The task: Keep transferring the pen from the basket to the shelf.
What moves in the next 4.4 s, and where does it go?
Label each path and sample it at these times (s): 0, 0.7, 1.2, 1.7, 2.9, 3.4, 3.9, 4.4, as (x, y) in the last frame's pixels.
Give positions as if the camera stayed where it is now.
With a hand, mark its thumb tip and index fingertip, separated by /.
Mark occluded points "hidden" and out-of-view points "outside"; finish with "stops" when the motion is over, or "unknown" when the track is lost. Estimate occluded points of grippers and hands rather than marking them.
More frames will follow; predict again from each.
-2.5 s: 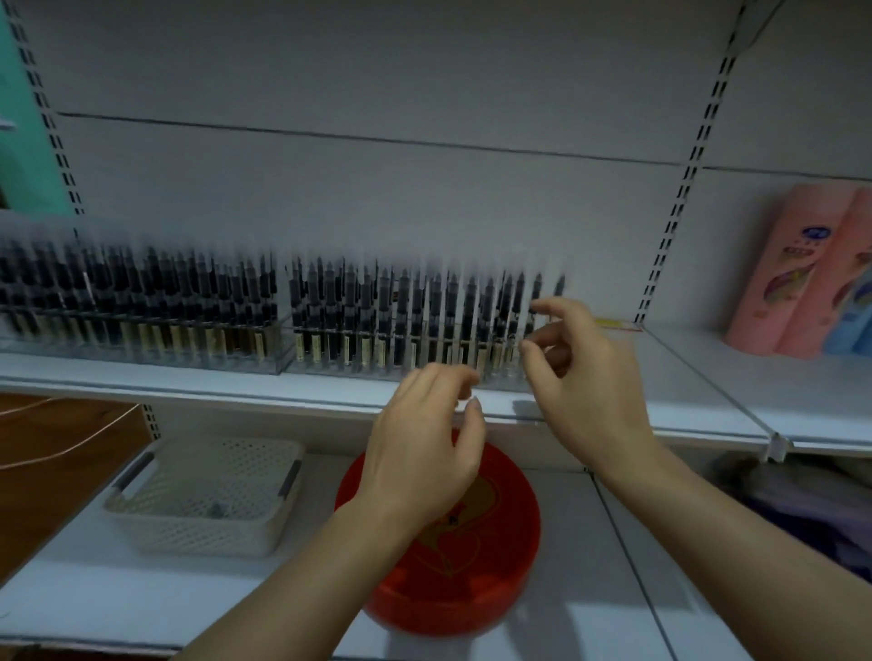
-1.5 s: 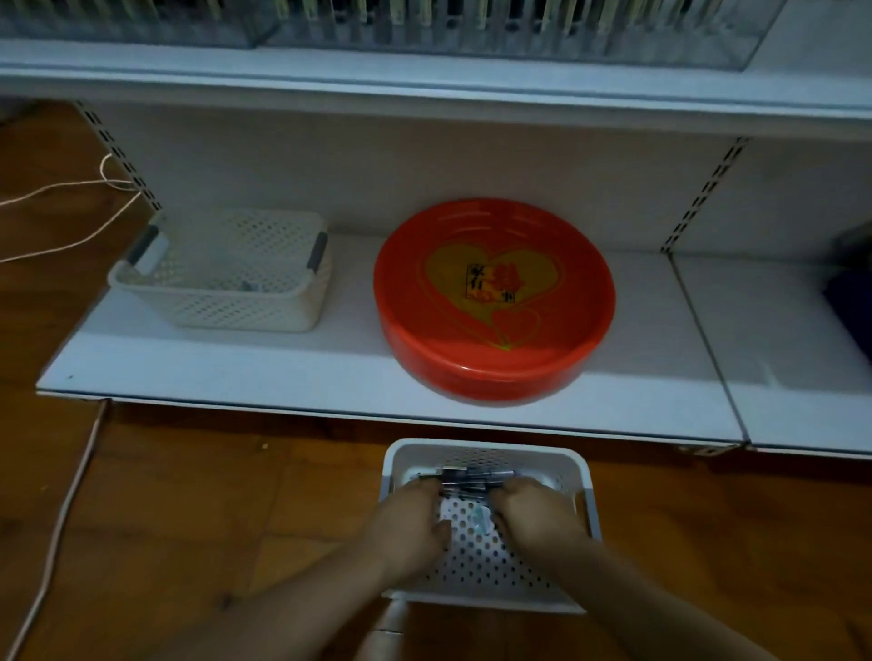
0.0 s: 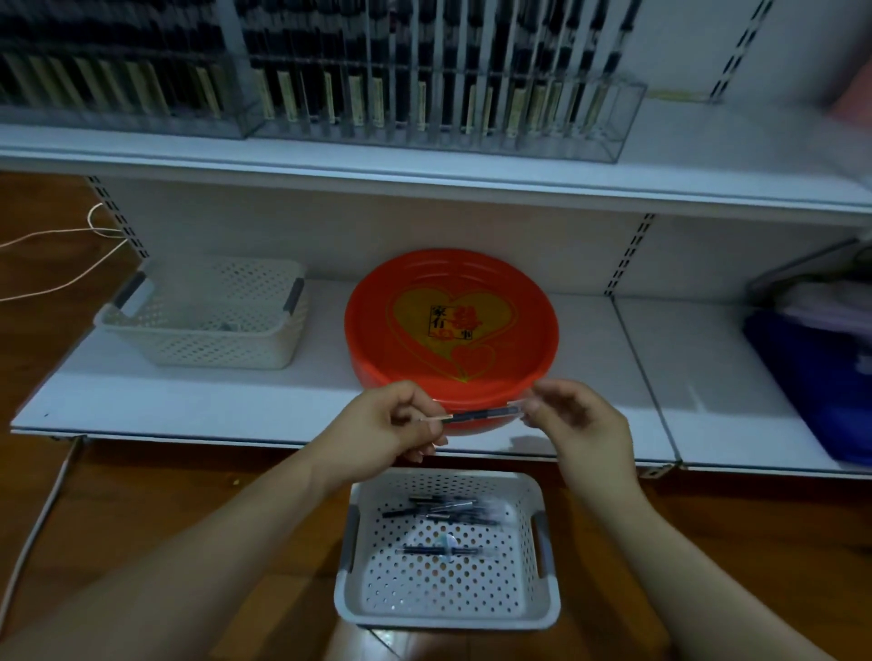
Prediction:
black pen with clear cap: (474, 414) (531, 344) (581, 194) (619, 13) (584, 10) hidden hidden hidden
left hand: (438, 423)/(437, 419) (519, 409)/(513, 412) (569, 283)/(557, 285) (566, 126)/(586, 128) (541, 114)/(549, 50) (534, 234)/(525, 245) (456, 427)/(445, 387) (436, 535)/(439, 480)
right hand: (527, 403)/(532, 385) (564, 306)/(566, 268) (580, 194)/(632, 53) outside outside (596, 160)/(600, 110) (476, 441)/(474, 401) (472, 531)/(469, 538)

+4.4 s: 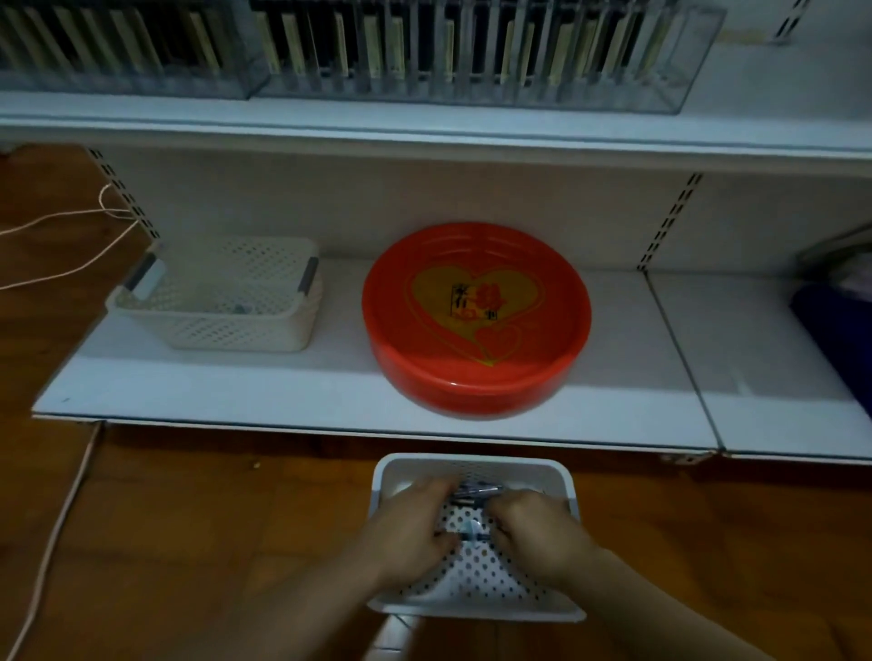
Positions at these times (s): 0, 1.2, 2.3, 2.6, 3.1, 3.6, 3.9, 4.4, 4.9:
black pen with clear cap: (470, 537) (512, 383) (617, 260) (686, 175) outside outside outside hidden hidden
left hand: (462, 526)/(463, 468) (452, 387)/(456, 392) (583, 358)/(572, 368) (611, 312)/(610, 314) (629, 53)/outside (591, 64)/outside (586, 76)/outside (520, 307)/(513, 317) (454, 499)/(462, 481)
right hand: (497, 520)/(495, 527) (555, 380)/(559, 359) (621, 212)/(642, 163) (661, 151)/(718, 28) outside outside outside (573, 286)/(569, 256) (505, 500)/(489, 498)

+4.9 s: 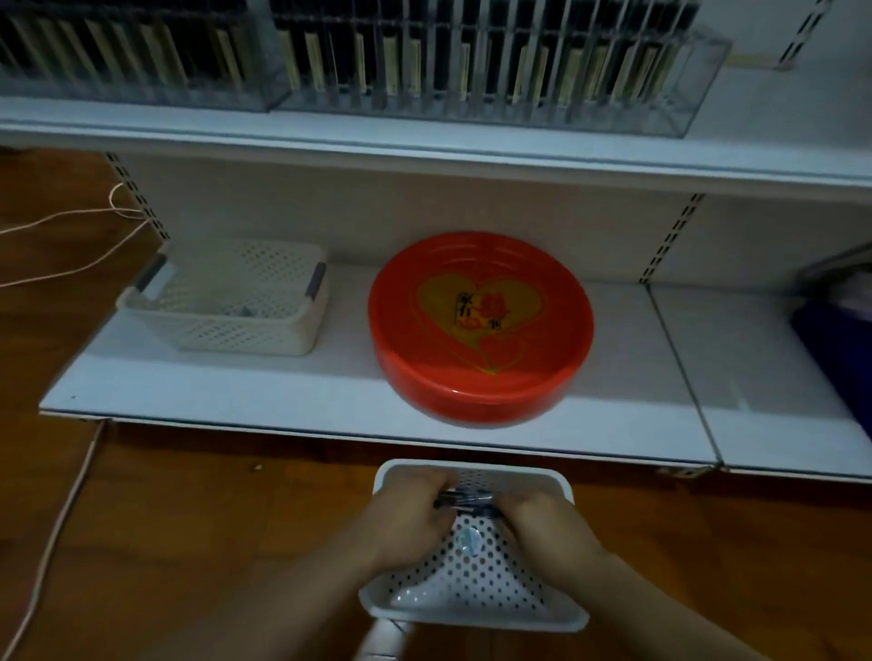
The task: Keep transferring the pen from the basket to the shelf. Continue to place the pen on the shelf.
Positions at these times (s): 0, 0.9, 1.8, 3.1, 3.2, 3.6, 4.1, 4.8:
black pen with clear cap: hidden (471, 499) (555, 390) outside outside outside outside hidden
left hand: (454, 506)/(462, 488) (455, 463)/(441, 488) (539, 454)/(539, 462) (682, 92)/(662, 10) (660, 115)/(645, 44) (611, 118)/(632, 55) (623, 109)/(639, 46) (648, 113)/(647, 93)
right hand: (505, 508)/(489, 505) (487, 519)/(489, 510) (568, 374)/(576, 316) outside outside outside outside outside

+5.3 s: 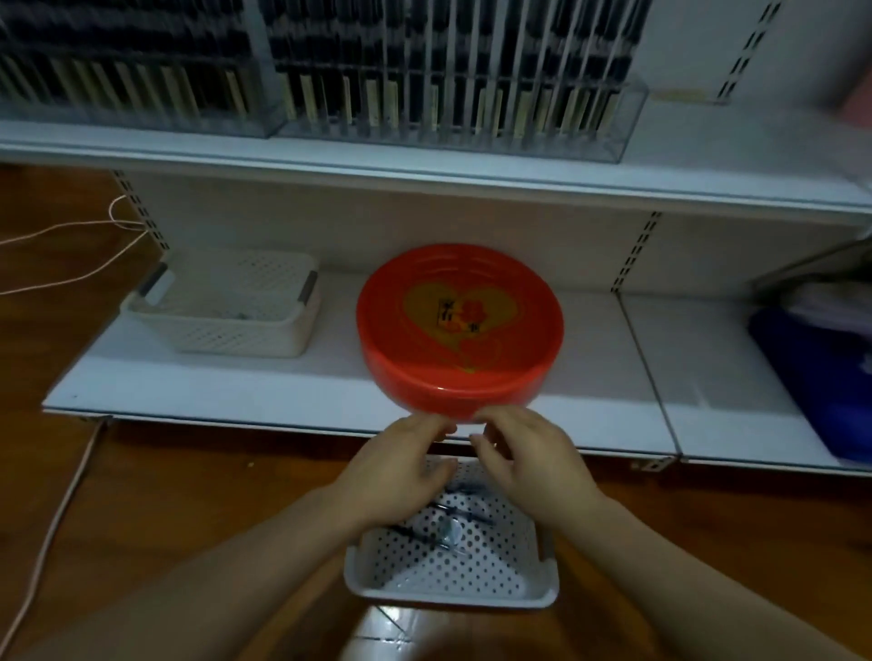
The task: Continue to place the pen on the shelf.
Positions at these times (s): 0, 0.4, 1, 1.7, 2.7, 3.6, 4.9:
black pen with clear cap: (422, 538) (422, 538) (428, 507) (490, 422) (591, 222) outside hidden
left hand: (459, 455)/(461, 419) (420, 503)/(426, 499) (418, 486)/(423, 477) (477, 468)/(465, 462) (538, 327)/(559, 320) (499, 131)/(499, 88) (462, 426)/(459, 414)
right hand: (474, 437)/(469, 417) (455, 538)/(459, 538) (463, 514)/(464, 522) (522, 392)/(526, 370) (570, 235)/(596, 148) outside (486, 421)/(480, 405)

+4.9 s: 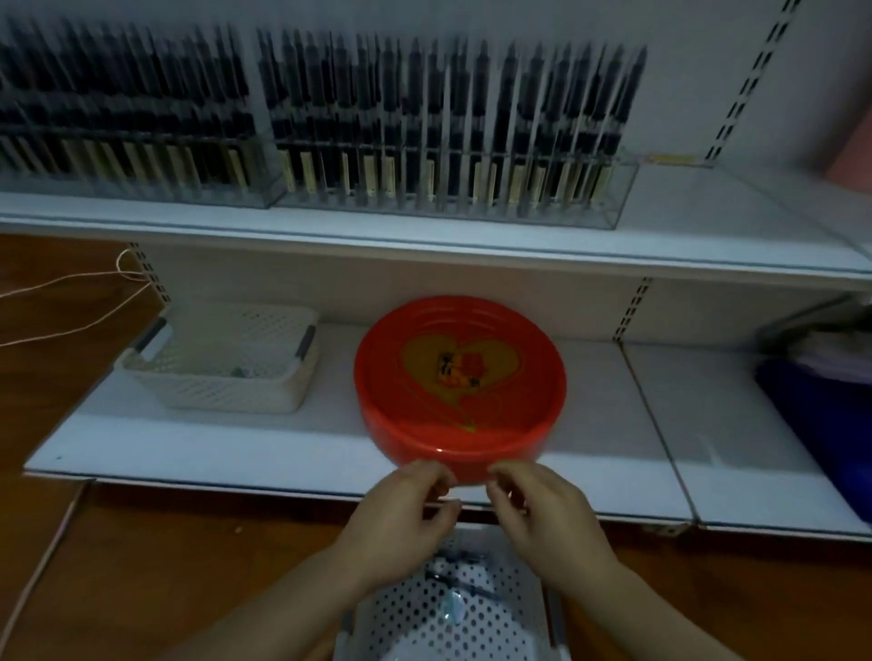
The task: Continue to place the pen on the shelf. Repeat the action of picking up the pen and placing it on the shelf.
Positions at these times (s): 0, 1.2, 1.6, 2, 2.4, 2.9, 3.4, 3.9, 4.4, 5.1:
black pen with clear cap: (466, 587) (491, 517) (526, 466) (564, 415) (654, 245) (654, 29) (578, 110) hidden hidden hidden
left hand: (463, 496)/(459, 481) (441, 503)/(444, 516) (483, 521)/(494, 496) (535, 483)/(544, 457) (550, 315)/(549, 272) (531, 224)/(510, 153) (522, 226)/(508, 165) (541, 225)/(528, 197) (458, 510)/(456, 506) (430, 564)/(434, 546)
right hand: (488, 490)/(482, 471) (508, 531)/(513, 522) (550, 438)/(568, 408) (577, 391)/(601, 344) (688, 206)/(751, 139) outside (596, 69)/outside (604, 152)/(627, 87) (489, 508)/(484, 497) (500, 579)/(485, 575)

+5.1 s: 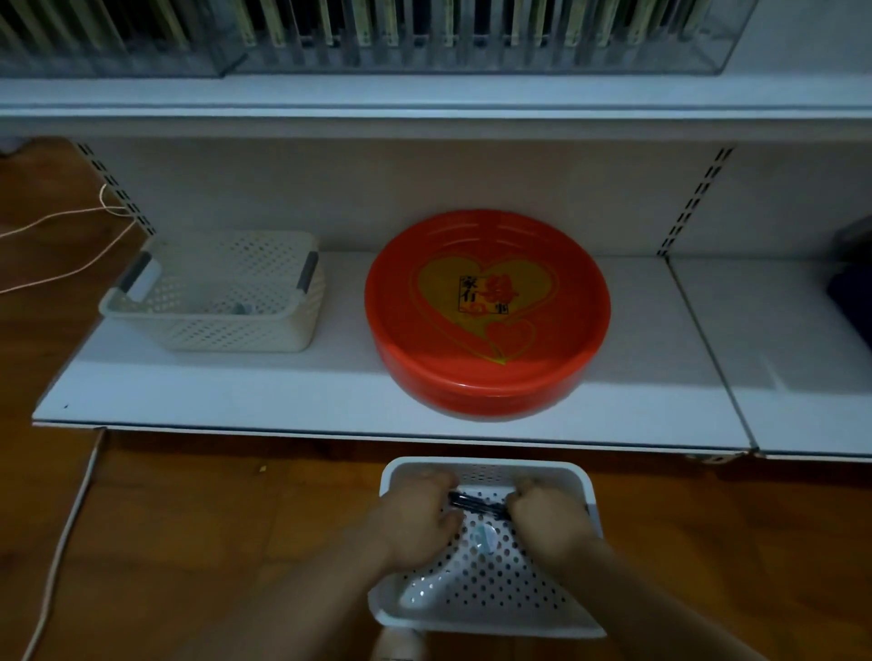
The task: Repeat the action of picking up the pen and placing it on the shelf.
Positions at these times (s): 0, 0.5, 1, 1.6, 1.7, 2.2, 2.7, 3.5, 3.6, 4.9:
black pen with clear cap: (480, 506) (480, 517) (487, 484) (583, 378) (597, 353) (737, 168) outside outside outside hidden
left hand: (461, 499)/(464, 480) (462, 498)/(461, 497) (464, 469)/(466, 491) (546, 447)/(546, 445) (554, 431)/(557, 430) (655, 303)/(663, 292) (681, 48)/outside (582, 80)/outside (585, 78)/outside (467, 502)/(474, 484)
right hand: (533, 507)/(517, 503) (526, 518)/(526, 516) (515, 480)/(500, 471) (619, 316)/(622, 296) (640, 307)/(647, 266) (785, 131)/outside unknown

